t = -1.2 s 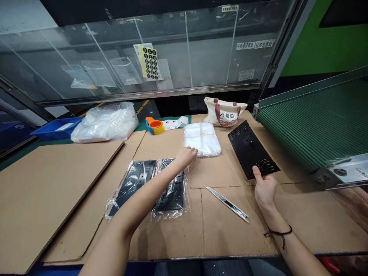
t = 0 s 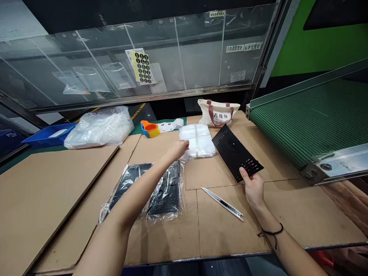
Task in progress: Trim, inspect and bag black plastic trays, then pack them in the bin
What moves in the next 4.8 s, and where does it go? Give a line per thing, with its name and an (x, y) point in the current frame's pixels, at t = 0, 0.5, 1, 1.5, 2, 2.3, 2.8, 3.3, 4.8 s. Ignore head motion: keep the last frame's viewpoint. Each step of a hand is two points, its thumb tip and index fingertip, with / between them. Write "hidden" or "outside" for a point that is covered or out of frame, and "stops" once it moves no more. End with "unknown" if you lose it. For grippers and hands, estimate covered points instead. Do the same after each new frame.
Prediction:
black plastic tray: (236, 153) (222, 159) (214, 163) (212, 164) (214, 161) (218, 159) (210, 187) (201, 196) hidden
clear plastic bag: hidden hidden hidden hidden (187, 146) (176, 145) (187, 160) (187, 165) (209, 179)
left hand: (185, 147)/(187, 149) (191, 145)/(190, 148) (192, 150)/(191, 154) (191, 149)/(190, 150) (185, 147)/(182, 146) (173, 145)/(172, 152) (187, 159)/(191, 153) (194, 164)/(197, 154) (201, 230)/(208, 206)
right hand: (241, 167)/(239, 163) (228, 175)/(226, 173) (222, 180)/(219, 182) (220, 179)/(216, 178) (222, 179)/(219, 177) (224, 177)/(223, 176) (227, 198)/(224, 192) (202, 213)/(203, 203) unknown

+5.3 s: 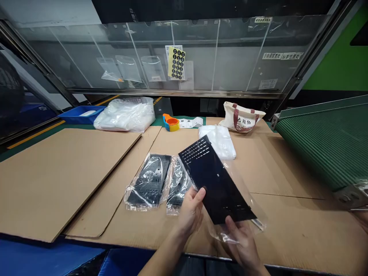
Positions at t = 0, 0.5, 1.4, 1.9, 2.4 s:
black plastic tray: (216, 180) (213, 177) (180, 185) (201, 219) (179, 188)
clear plastic bag: (220, 186) (213, 182) (180, 188) (200, 218) (178, 187)
stack of bagged black trays: (179, 184) (179, 184) (179, 184) (222, 211) (195, 185)
left hand: (205, 186)/(208, 177) (203, 184)/(206, 177) (179, 186)/(175, 172) (197, 219)/(193, 197) (182, 203)/(170, 184)

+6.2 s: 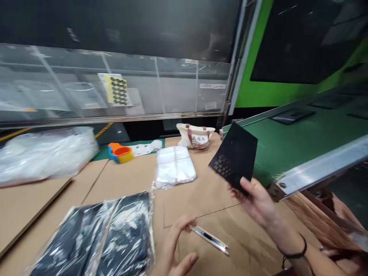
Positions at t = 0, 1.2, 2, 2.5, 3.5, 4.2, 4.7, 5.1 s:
black plastic tray: (235, 157) (183, 212) (191, 203) (192, 196) (184, 196) (183, 199) (191, 196) (193, 196)
left hand: (194, 251)/(192, 212) (132, 220)/(161, 211) (149, 206)/(161, 199) (147, 206)/(162, 193) (156, 206)/(153, 195) (160, 220)/(144, 198) (167, 226)/(151, 204) (168, 225)/(150, 205)
right hand: (239, 177)/(232, 179) (209, 191)/(206, 192) (213, 182)/(208, 183) (218, 178)/(209, 181) (214, 186)/(202, 189) (205, 189)/(206, 175) (208, 190)/(218, 174) (211, 188)/(218, 174)

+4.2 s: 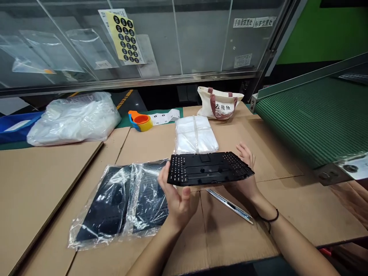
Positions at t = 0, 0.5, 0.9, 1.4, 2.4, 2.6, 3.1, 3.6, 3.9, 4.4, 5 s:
black plastic tray: (209, 169) (220, 167) (222, 167) (221, 166) (212, 168) (206, 171) (238, 137) (234, 141) stops
left hand: (187, 187)/(169, 163) (194, 192)/(177, 170) (195, 191)/(176, 171) (196, 192)/(176, 172) (190, 188)/(168, 170) (185, 190)/(165, 167) (201, 190)/(208, 174) (195, 146)/(198, 147) (188, 145)/(190, 147) (190, 144)/(188, 145) (194, 138)/(189, 143)
right hand: (231, 162)/(235, 147) (239, 163)/(254, 146) (243, 161)/(255, 147) (241, 160)/(255, 143) (235, 166)/(248, 149) (233, 165)/(231, 155) (244, 151)/(242, 146) (241, 152)/(237, 149) (240, 153)/(236, 150) stops

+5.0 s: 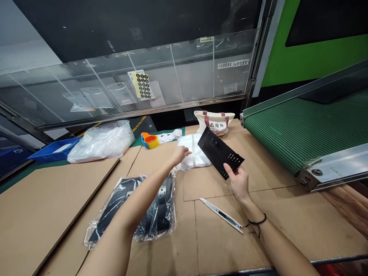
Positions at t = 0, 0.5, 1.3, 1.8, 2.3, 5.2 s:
black plastic tray: (220, 153) (209, 160) (220, 152) (216, 189) (214, 190) (114, 212)
clear plastic bag: hidden (191, 155) (186, 154) (188, 162) (187, 171) (112, 217)
left hand: (191, 152)/(187, 157) (192, 151)/(190, 152) (180, 153)/(179, 156) (187, 163)/(184, 166) (193, 172)/(199, 167) (100, 252)/(103, 238)
right hand: (225, 164)/(224, 163) (215, 171)/(215, 171) (231, 162)/(229, 158) (229, 199)/(226, 193) (217, 208)/(216, 202) unknown

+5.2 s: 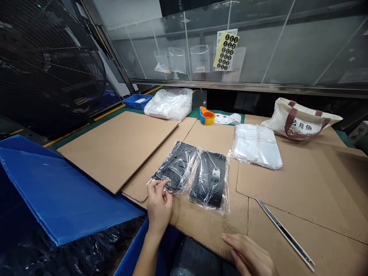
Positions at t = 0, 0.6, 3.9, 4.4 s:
silver utility knife: (285, 233) (285, 233) (274, 222) (277, 213)
left hand: (166, 190)/(169, 181) (168, 187)/(169, 184) (237, 205)/(246, 213) (234, 206)/(245, 213)

